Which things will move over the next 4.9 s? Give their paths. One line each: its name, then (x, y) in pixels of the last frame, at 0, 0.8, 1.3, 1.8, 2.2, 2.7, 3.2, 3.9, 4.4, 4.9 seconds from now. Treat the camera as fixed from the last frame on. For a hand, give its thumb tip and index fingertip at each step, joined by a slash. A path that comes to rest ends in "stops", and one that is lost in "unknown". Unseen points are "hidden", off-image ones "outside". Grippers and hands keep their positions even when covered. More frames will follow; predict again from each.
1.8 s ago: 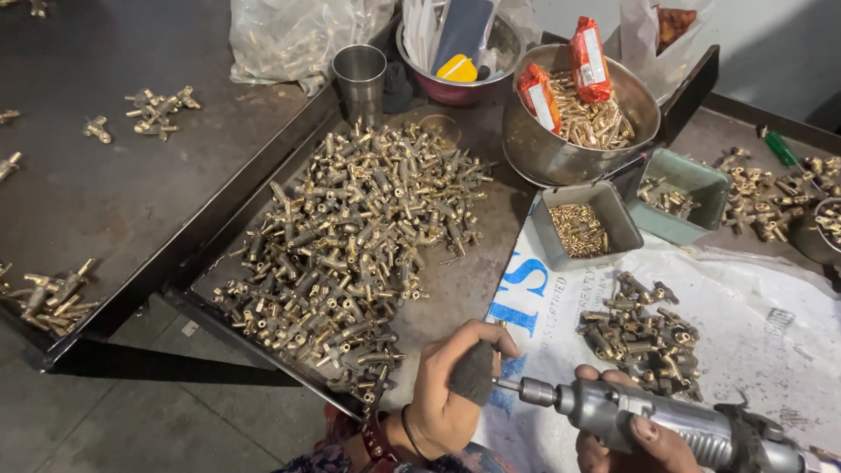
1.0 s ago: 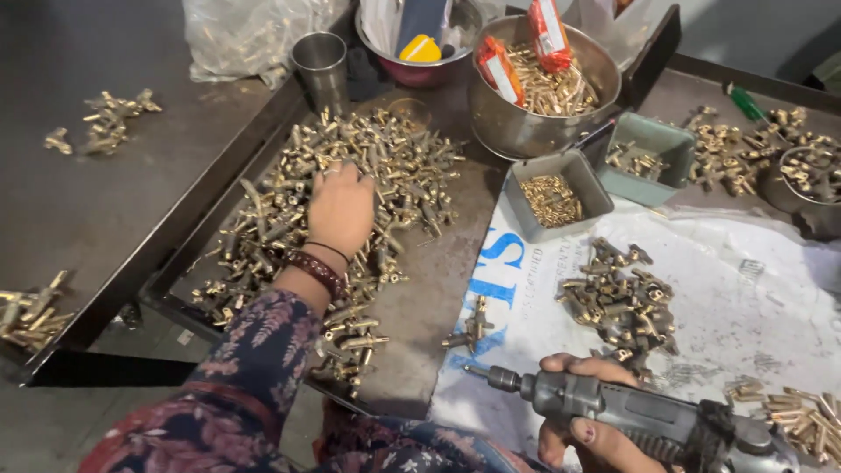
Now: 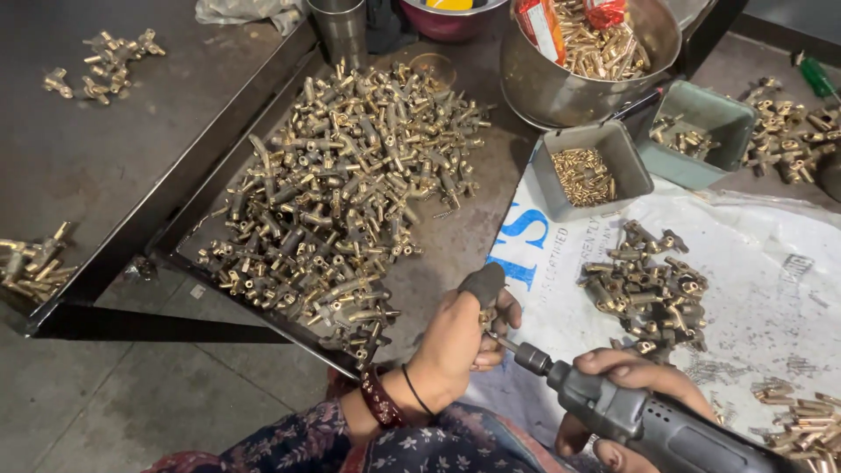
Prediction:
grey electric screwdriver: (650, 423) (640, 429) (637, 446) (652, 428) (642, 411) (629, 441) (601, 437) (634, 425) (596, 430) (594, 426)
brass valve body: hidden hidden (451, 164) (479, 275) (493, 317) (502, 325) (481, 328) (491, 323) (502, 344) hidden
left hand: (492, 279)/(506, 317) (402, 255)/(415, 245) (459, 203)/(460, 197) (469, 261)/(482, 259) (498, 286)/(516, 324) (505, 294)/(527, 324) (505, 288)/(523, 331) (508, 281)/(528, 323) (521, 302)/(543, 333) (422, 268)/(429, 251)
right hand: (599, 441)/(620, 371) (591, 434)/(612, 384) (583, 449)/(615, 398) (592, 439)/(625, 380) (596, 428)/(621, 369) (653, 444)/(627, 409) (641, 449)/(617, 428) (667, 427)/(646, 402) (657, 454)/(636, 438) (645, 445)/(626, 429)

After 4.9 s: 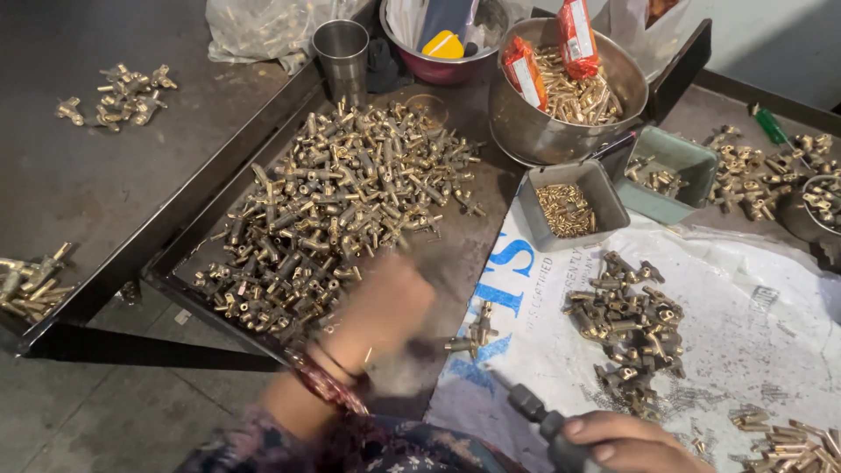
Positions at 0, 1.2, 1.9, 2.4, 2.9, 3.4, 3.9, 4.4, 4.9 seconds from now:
grey electric screwdriver: (576, 449) (617, 448) hidden hidden (568, 437) (587, 426) (590, 438) (578, 436) (632, 439)
brass valve body: hidden (504, 343) (491, 350) (309, 254) (76, 131) stops
brass valve body: hidden hidden hidden hidden hidden (428, 286) (489, 354) (479, 358) (143, 148)
left hand: (411, 292)/(418, 276) (499, 306)/(511, 346) (515, 332)/(525, 361) (396, 300)/(394, 293) (338, 198)/(359, 195) (421, 252)/(442, 258) (493, 308)/(508, 355) (498, 331)/(515, 360) (300, 207)/(299, 171)
right hand: (625, 467)/(606, 451) (648, 451)/(619, 421) unknown

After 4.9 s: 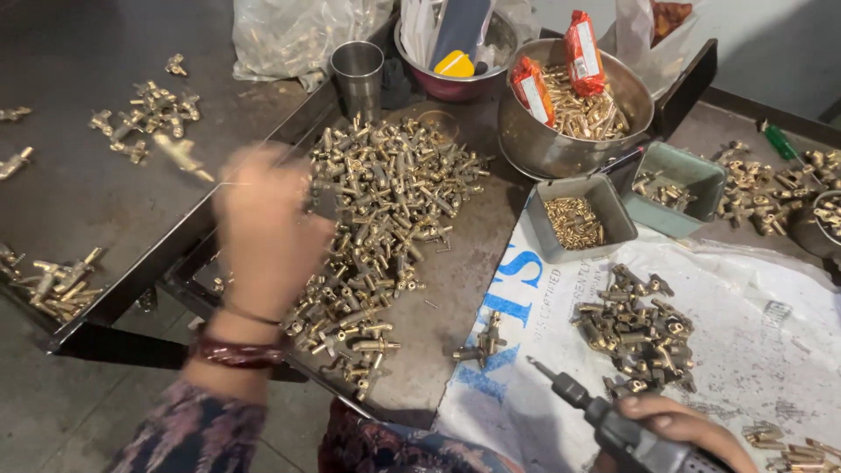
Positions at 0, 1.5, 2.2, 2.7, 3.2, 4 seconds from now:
grey electric screwdriver: (644, 448) (613, 450) (669, 430) (663, 425) (657, 428) (624, 447)
brass valve body: (181, 155) (139, 164) stops
brass valve body: hidden (482, 335) (497, 352) (490, 348) (489, 341) (491, 334)
left hand: (321, 212)/(321, 178) (493, 304)/(506, 352) (492, 324)/(513, 334) (482, 307)/(506, 329) (484, 315)/(503, 328) (499, 306)/(519, 339)
right hand: (658, 449)/(648, 422) (634, 449)/(615, 422) (643, 442)/(626, 376) (629, 435)/(621, 374) (614, 436)/(614, 378) (645, 445)/(624, 418)

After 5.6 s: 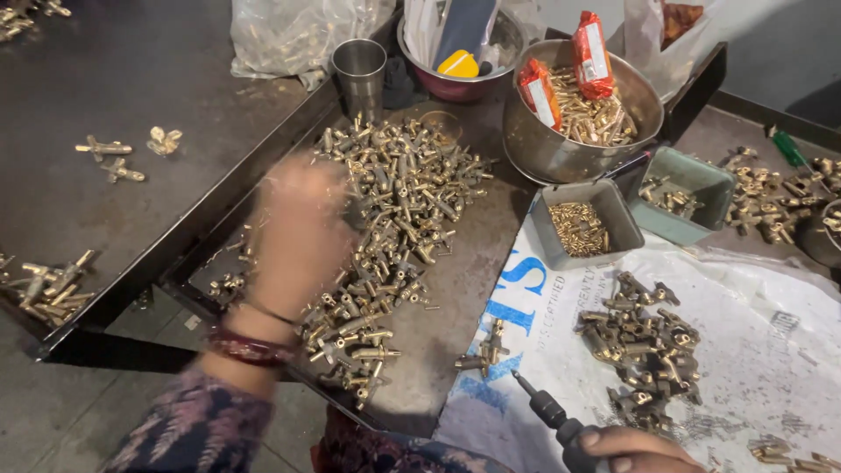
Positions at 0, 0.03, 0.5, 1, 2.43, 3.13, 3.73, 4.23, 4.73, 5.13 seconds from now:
grey electric screwdriver: hidden hidden (569, 466) (611, 472) hidden (593, 463) (597, 470) outside outside outside
brass valve body: (163, 141) (154, 139) (69, 63) stops
brass valve body: hidden hidden (428, 309) (480, 383) (343, 216) (7, 85) stops
brass valve body: hidden hidden hidden hidden hidden (485, 373) (486, 382) (476, 418) (481, 393) (479, 397)
left hand: (334, 218)/(346, 198) (361, 246)/(372, 227) (419, 343)/(425, 334) (484, 335)/(494, 372) (350, 247)/(389, 234) (488, 340)/(491, 359) (487, 324)/(509, 371) (502, 363)/(529, 390) (482, 335)/(507, 370) (492, 349)/(527, 367)

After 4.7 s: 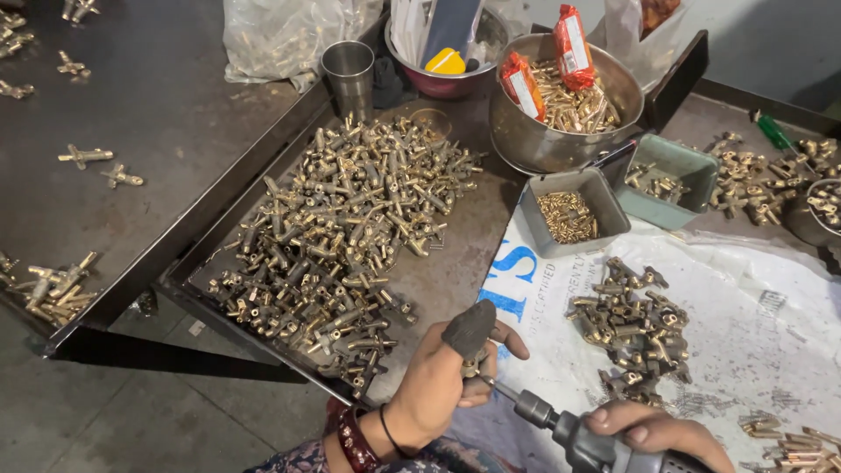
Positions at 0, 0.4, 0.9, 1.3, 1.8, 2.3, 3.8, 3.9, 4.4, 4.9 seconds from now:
grey electric screwdriver: (628, 457) (623, 453) (569, 451) (609, 449) (585, 434) (601, 448) (624, 449) (635, 444) (610, 431) (611, 443)
brass valve body: (473, 365) (476, 375) (477, 374) (367, 225) (111, 126) (95, 104) stops
brass valve body: (402, 307) (402, 307) (402, 307) (402, 307) (422, 314) (438, 320) (492, 375) (426, 332) (72, 138) (72, 138)
bunch of brass valve bodies: hidden hidden hidden hidden hidden (353, 349) (353, 349) (354, 344) (359, 321) (418, 277)
left hand: (477, 319)/(502, 351) (488, 332)/(522, 348) (505, 336)/(528, 365) (347, 246)/(386, 248) (407, 320)/(399, 308) (439, 328)/(459, 302) (486, 343)/(501, 365) (405, 316)/(431, 318) (365, 374)/(396, 328) (488, 290)/(496, 257)
right hand: (667, 460)/(643, 436) (657, 457)/(634, 435) (636, 462)/(620, 467) (649, 451)/(627, 433) (647, 447)/(617, 429) (629, 455)/(602, 428) (630, 445)/(611, 421) (645, 442)/(625, 416) (598, 434)/(608, 401) (640, 442)/(619, 409)

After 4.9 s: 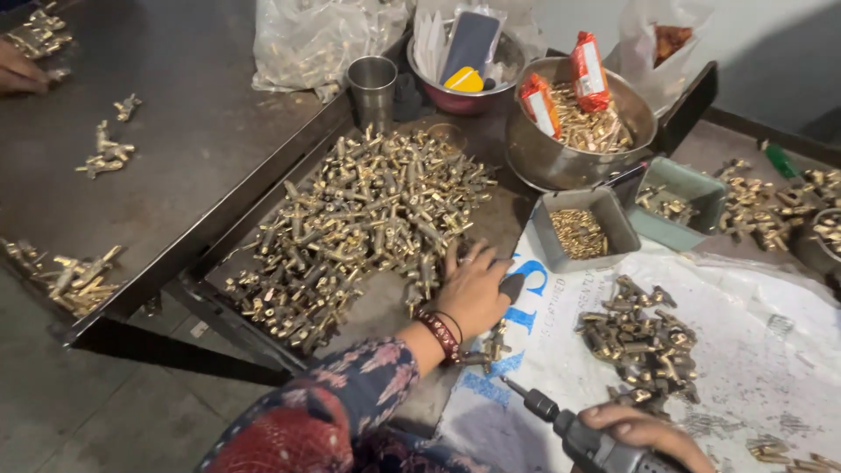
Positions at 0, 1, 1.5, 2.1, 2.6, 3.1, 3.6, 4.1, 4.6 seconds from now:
grey electric screwdriver: (618, 456) (569, 438) (608, 440) (638, 453) (674, 432) (676, 434) (650, 423) (645, 448) (676, 434)
bunch of brass valve bodies: (431, 282) (449, 304) stops
brass valve body: hidden hidden (482, 299) (510, 349) (510, 354) (231, 179) (148, 144) stops
brass valve body: hidden hidden hidden hidden hidden hidden (425, 264) (502, 358) (494, 367)
left hand: (498, 299)/(507, 268) (424, 256)/(425, 257) (480, 279)/(491, 287) (509, 313)/(526, 358) (507, 326)/(523, 343) (357, 227)/(357, 210) (430, 264)/(442, 252) (513, 328)/(523, 364) (504, 320)/(527, 355)
right hand: (647, 456)/(626, 422) (615, 452)/(594, 430) (645, 451)/(622, 421) (632, 445)/(635, 422) (639, 445)/(632, 386) (638, 446)/(652, 395) (611, 424)/(625, 389) (641, 439)/(626, 417) (655, 449)/(636, 394)

